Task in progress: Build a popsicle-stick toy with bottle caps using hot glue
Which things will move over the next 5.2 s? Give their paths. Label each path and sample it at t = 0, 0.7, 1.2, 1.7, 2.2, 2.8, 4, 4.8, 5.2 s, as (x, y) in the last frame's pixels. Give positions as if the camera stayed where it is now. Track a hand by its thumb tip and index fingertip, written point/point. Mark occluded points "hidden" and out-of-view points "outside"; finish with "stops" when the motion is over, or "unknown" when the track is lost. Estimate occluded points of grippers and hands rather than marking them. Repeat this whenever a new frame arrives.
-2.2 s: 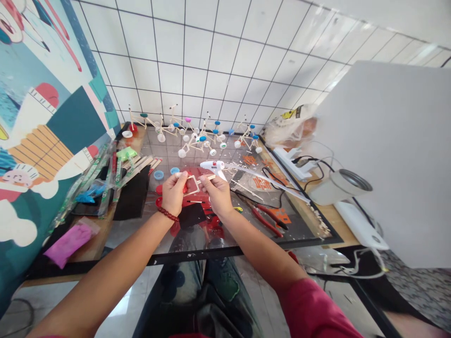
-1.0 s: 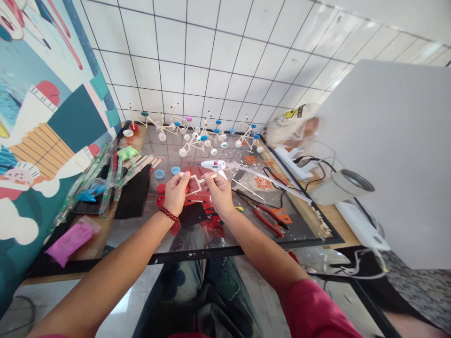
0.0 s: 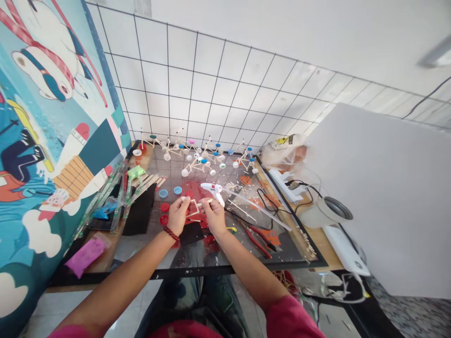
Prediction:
wooden stick fork assembly with red bottle-cap wheel: (195, 207) (195, 206) (195, 207) (195, 207) (195, 206) (195, 206) (196, 199) (194, 196) (191, 198)
left hand: (190, 198)/(191, 205) (190, 197)/(190, 205) (190, 198)/(190, 205) (190, 197)/(190, 204) (191, 197)/(191, 204) (191, 197)/(191, 204) (198, 208)/(191, 190) (189, 195)/(188, 192) (185, 192)/(186, 196)
right hand: (202, 200)/(199, 203) (202, 200)/(199, 203) (202, 200)/(199, 203) (202, 200)/(199, 203) (204, 198)/(200, 202) (203, 199)/(199, 202) (216, 192)/(206, 194) (204, 202)/(204, 193) (199, 205)/(199, 195)

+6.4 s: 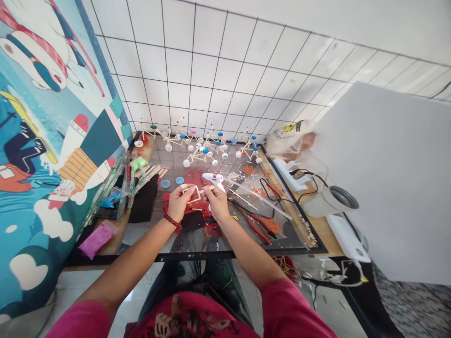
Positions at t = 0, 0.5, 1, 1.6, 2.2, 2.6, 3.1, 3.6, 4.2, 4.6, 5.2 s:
left hand: (193, 187)/(194, 188) (193, 188)/(193, 190) (193, 187)/(192, 191) (191, 187)/(191, 193) (192, 187)/(191, 194) (191, 187)/(190, 195) (190, 187)/(190, 195) (184, 182)/(189, 186) (188, 186)/(187, 181) (188, 187)/(186, 179) (199, 197)/(194, 179)

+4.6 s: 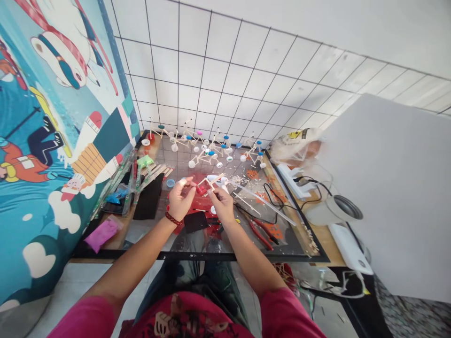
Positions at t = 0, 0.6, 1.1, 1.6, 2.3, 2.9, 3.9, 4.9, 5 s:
wooden stick fork assembly with red bottle-cap wheel: (202, 186) (203, 187) (211, 185) (206, 189) (203, 191) (205, 193) (203, 193) (196, 197) (196, 197)
left hand: (194, 187)/(192, 179) (204, 197)/(200, 180) (176, 176)/(164, 165) (205, 198)/(201, 179) (195, 187)/(199, 182) (198, 185)/(203, 185) (189, 180)/(198, 183) (182, 177)/(195, 187) (181, 176)/(195, 186)
right hand: (210, 191)/(208, 196) (206, 194)/(204, 198) (213, 190)/(212, 195) (206, 194)/(204, 196) (212, 191)/(211, 186) (214, 189)/(210, 190) (212, 188)/(209, 191) (204, 193)/(202, 195) (205, 193)/(202, 195)

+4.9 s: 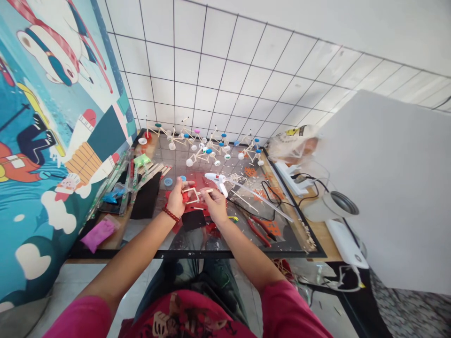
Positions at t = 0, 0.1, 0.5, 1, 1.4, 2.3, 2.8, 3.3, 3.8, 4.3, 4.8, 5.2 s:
left hand: (179, 175)/(193, 185) (179, 175)/(193, 184) (184, 176)/(192, 185) (191, 180)/(193, 183) (188, 178)/(190, 184) (188, 179)/(188, 188) (188, 179)/(187, 188) (188, 179)/(186, 188) (188, 180)/(186, 187) (187, 179)/(187, 185) (181, 176)/(186, 183) (191, 181)/(191, 183)

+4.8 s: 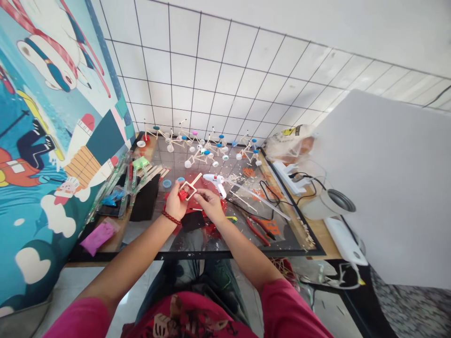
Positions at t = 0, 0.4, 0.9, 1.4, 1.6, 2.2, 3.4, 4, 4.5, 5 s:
wooden stick fork assembly with red bottle-cap wheel: (190, 189) (197, 194) stops
left hand: (179, 178)/(184, 184) (189, 182)/(189, 185) stops
right hand: (196, 194)/(194, 192) (205, 188)/(201, 190) (204, 187)/(203, 193) (204, 188)/(206, 197) (204, 187)/(206, 197) (203, 189)/(204, 197) (204, 189)/(202, 197) (204, 190)/(202, 198) (205, 189)/(202, 193) (203, 190)/(202, 197)

